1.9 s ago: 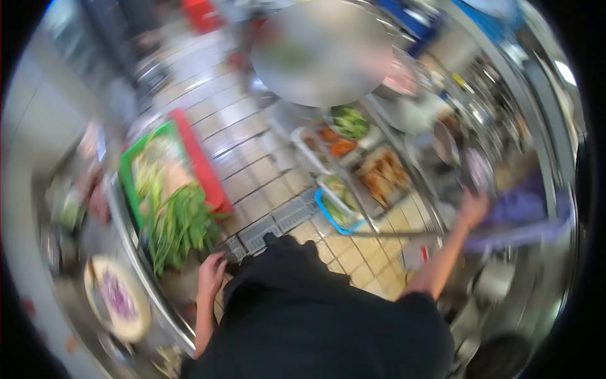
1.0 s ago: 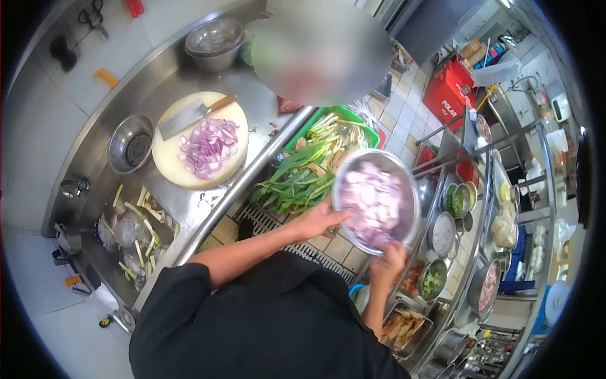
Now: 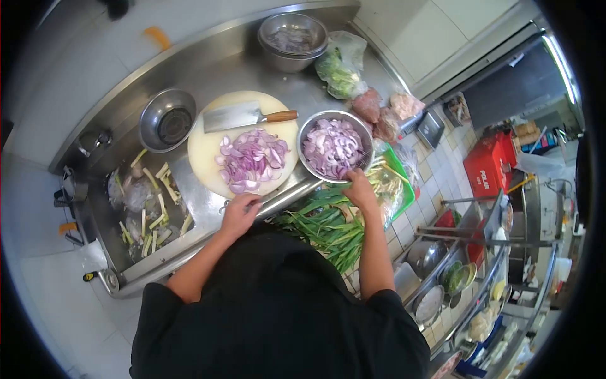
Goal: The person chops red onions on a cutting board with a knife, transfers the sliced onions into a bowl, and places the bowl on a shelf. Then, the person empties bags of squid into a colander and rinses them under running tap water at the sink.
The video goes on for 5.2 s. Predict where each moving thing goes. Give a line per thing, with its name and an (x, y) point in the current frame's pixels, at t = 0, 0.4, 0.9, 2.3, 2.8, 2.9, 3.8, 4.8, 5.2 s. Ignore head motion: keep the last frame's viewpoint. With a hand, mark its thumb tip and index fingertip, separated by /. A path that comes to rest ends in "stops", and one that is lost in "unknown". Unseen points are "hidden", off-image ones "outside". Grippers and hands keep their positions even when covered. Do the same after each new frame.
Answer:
cleaver with wooden handle: (243, 116) (242, 115) (249, 117) (263, 199) (272, 190) (285, 188) (331, 172) (282, 178) (262, 186)
pile of sliced red onions: (252, 160) (252, 160) (252, 160) (248, 143) (257, 139) (272, 137) (239, 144) (239, 154) (241, 145)
left hand: (259, 206)/(259, 198) (247, 208)/(239, 190) (254, 206)/(242, 179) (261, 168)/(257, 152) (273, 152)/(269, 136) (290, 151)/(288, 134) (302, 141)/(300, 129) (255, 167)/(238, 140) (254, 149)/(243, 134)
right hand: (346, 185)/(346, 177) (284, 123)/(282, 118) (277, 129)/(280, 121) (260, 225)/(263, 221) (273, 224)/(274, 215) (284, 222)/(286, 214) (326, 219)/(329, 210) (289, 216)/(288, 212) (266, 217)/(265, 211)

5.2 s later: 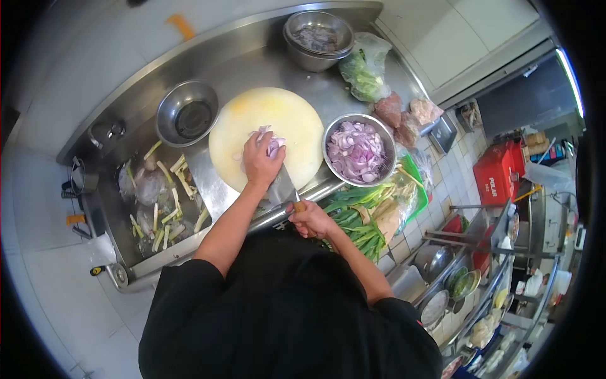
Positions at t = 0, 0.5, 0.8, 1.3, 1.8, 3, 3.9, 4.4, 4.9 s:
steel bowl of sliced red onions: (359, 150) (359, 150) (359, 150) (359, 150) (359, 150) (359, 150) (359, 149) (361, 161) (383, 270)
cleaver with wooden handle: (285, 186) (348, 186) (377, 189) (345, 178) (277, 176) (375, 189) (257, 145) (262, 147) (262, 147)
pile of sliced red onions: (269, 144) (361, 142) (366, 141) hidden hidden hidden hidden hidden hidden
left hand: (281, 149)/(270, 133) (361, 146)/(356, 128) (377, 147)/(371, 133) (293, 129)/(287, 115) (258, 183)/(243, 158) (362, 139)/(363, 130) (348, 176)/(345, 175) (343, 180)/(349, 177) (351, 277)/(357, 272)
right hand: (290, 218)/(289, 211) (342, 219)/(343, 210) (366, 230)/(367, 223) (348, 229)/(348, 219) (307, 204)/(309, 200) (360, 237)/(362, 228) (291, 183)/(294, 176) (358, 263)/(364, 258) (364, 288)/(386, 278)

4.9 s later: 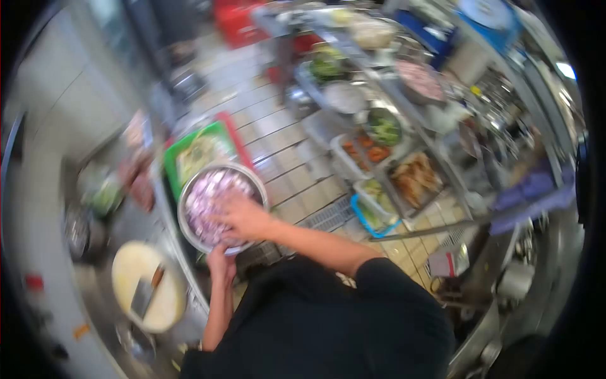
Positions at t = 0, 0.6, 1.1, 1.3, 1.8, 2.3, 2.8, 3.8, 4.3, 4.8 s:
steel bowl of sliced red onions: (222, 207) (315, 155) (354, 12) outside outside outside outside hidden hidden hidden
left hand: (227, 241)/(227, 233) (296, 186)/(300, 186) (300, 38)/(312, 38) (283, 74)/(290, 72) (268, 116)/(267, 118) (253, 111)/(251, 113) (249, 160)/(245, 159) (256, 202)/(251, 206) (341, 275)/(340, 277) (306, 334)/(305, 334)
right hand: (226, 235)/(211, 215) (366, 186)/(363, 177) (389, 48)/(394, 32) outside outside outside outside outside (236, 110)/(230, 115) (190, 288)/(186, 286)

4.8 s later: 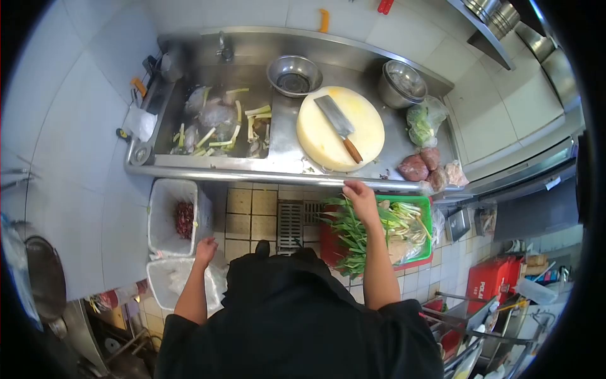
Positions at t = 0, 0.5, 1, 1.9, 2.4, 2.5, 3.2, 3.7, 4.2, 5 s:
round cream cutting board: (341, 128) (341, 128) (341, 128) (341, 128) (341, 128) (346, 122) (358, 119) (373, 118) stops
large steel colander: hidden hidden hidden hidden hidden hidden (87, 52) (192, 88) (241, 76) (306, 84)
small steel colander: (294, 76) (294, 76) (294, 76) (294, 76) (294, 76) (294, 76) (294, 76) (294, 76) (310, 104) (323, 154)
left hand: (216, 243)/(214, 240) (214, 170)/(215, 166) (217, 116)/(218, 112) unknown
right hand: (344, 189)/(345, 184) (304, 142)/(309, 131) (312, 142)/(315, 132) (313, 133)/(320, 123) (312, 136)/(321, 126) (313, 135)/(321, 125) (334, 134)/(340, 125) (330, 124)/(338, 122) (322, 123)/(320, 123) (346, 170)/(350, 174)

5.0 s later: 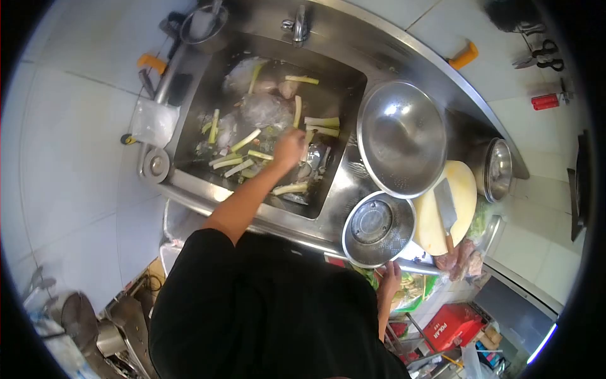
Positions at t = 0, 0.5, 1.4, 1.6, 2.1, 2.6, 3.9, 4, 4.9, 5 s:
clear plastic bag of squid: (264, 111) (260, 113) (301, 120) (334, 125) (425, 130) (417, 138) (291, 93) (202, 145) hidden hidden
left hand: (303, 142)/(303, 135) (270, 128)/(268, 125) (314, 124)/(306, 125) (349, 126)/(344, 125) (435, 71)/(434, 62) (437, 111)/(438, 109) (238, 89)/(246, 83) (164, 142)/(174, 135) (230, 137)/(221, 129) (231, 141)/(220, 132)
right hand: (390, 262)/(391, 260) (388, 265)/(389, 262) (313, 129)/(323, 122) (355, 110)/(359, 112) (439, 187)/(441, 175) (430, 149)/(425, 134) (436, 149)/(421, 140) (428, 155)/(416, 148) (381, 181)/(377, 179) (373, 193)/(370, 191)

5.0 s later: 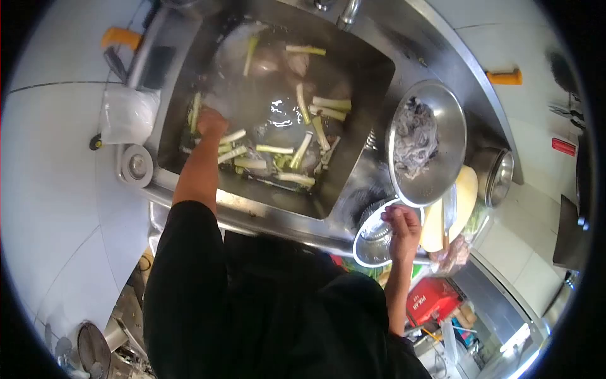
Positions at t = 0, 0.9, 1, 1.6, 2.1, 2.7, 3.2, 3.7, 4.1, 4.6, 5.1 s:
clear plastic bag of squid: hidden (264, 165) (269, 170) (257, 155) (333, 157) (352, 147) (345, 188) (375, 184) (468, 178) (463, 166) (474, 154)
left hand: (222, 122)/(208, 110) (270, 159)/(261, 152) (276, 163)/(268, 156) (258, 147)/(253, 152) (328, 143)/(315, 143) (357, 142)/(344, 138) (358, 184)/(352, 178) (375, 177)/(367, 170) (471, 107)/(480, 96) (501, 141)/(496, 149) (494, 118)/(493, 123)
right hand: (397, 211)/(393, 207) (338, 218)/(335, 214) (334, 219)/(332, 216) (348, 215)/(342, 210) (366, 160)/(377, 124) (296, 195)/(300, 187) (348, 192)/(361, 180) (397, 186)/(404, 172) (463, 227)/(472, 203) (468, 170)/(469, 159) (463, 183)/(467, 177)

